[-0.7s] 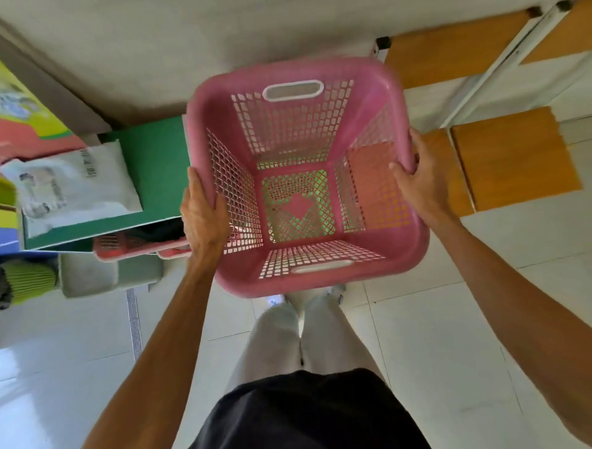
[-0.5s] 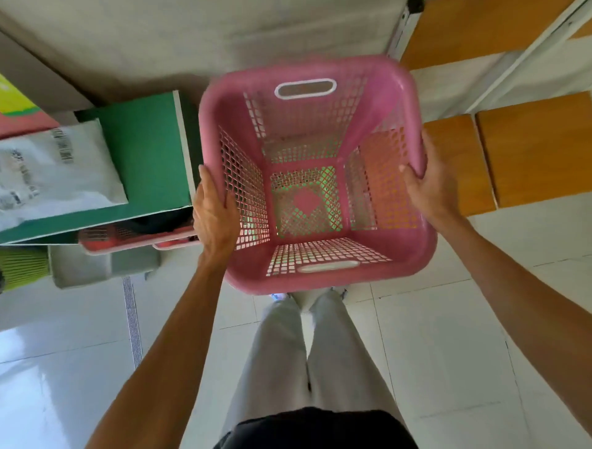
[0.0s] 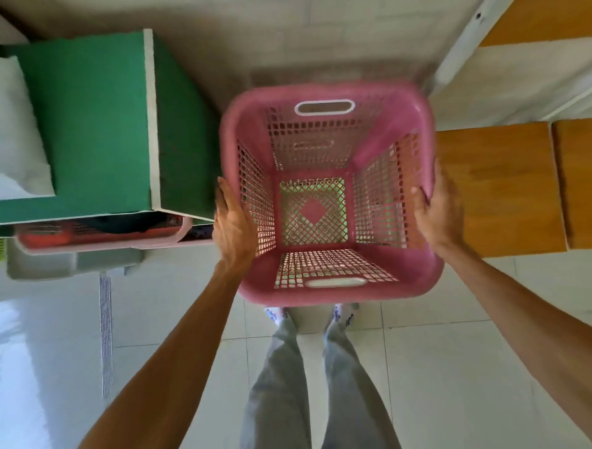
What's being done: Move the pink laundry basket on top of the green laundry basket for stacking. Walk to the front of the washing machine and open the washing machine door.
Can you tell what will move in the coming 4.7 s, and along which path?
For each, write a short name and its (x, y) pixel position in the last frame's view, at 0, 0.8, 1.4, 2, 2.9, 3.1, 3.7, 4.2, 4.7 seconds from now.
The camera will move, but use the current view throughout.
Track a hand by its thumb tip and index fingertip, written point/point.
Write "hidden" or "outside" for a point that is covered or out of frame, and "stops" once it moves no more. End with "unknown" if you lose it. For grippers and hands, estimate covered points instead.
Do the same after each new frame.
pink laundry basket: (326, 194) (319, 202) (316, 205) (316, 205) (316, 205) (316, 205) hidden hidden hidden
left hand: (243, 207)/(220, 181) (248, 216)/(239, 186) (263, 226)/(258, 195) (294, 297)/(263, 246) unknown
right hand: (415, 186)/(440, 159) (382, 198)/(394, 174) (382, 214)/(396, 184) (456, 267)/(467, 255) unknown

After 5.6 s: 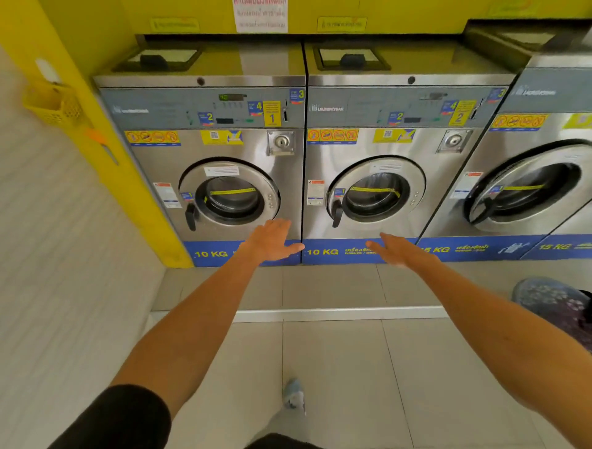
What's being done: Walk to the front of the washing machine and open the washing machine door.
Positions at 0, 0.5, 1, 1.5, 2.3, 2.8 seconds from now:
round washing machine door: (376, 192) (376, 192) (376, 192) (376, 193) (389, 211) (410, 224)
left hand: (302, 247)/(284, 231) (328, 175)/(321, 156) (348, 156)/(349, 138) (330, 157)/(350, 138) stops
right hand: (368, 242)/(384, 233) (370, 188)/(382, 185) (372, 170)/(376, 156) (367, 174)/(373, 159) (387, 188)/(400, 176) (404, 207)/(426, 184)

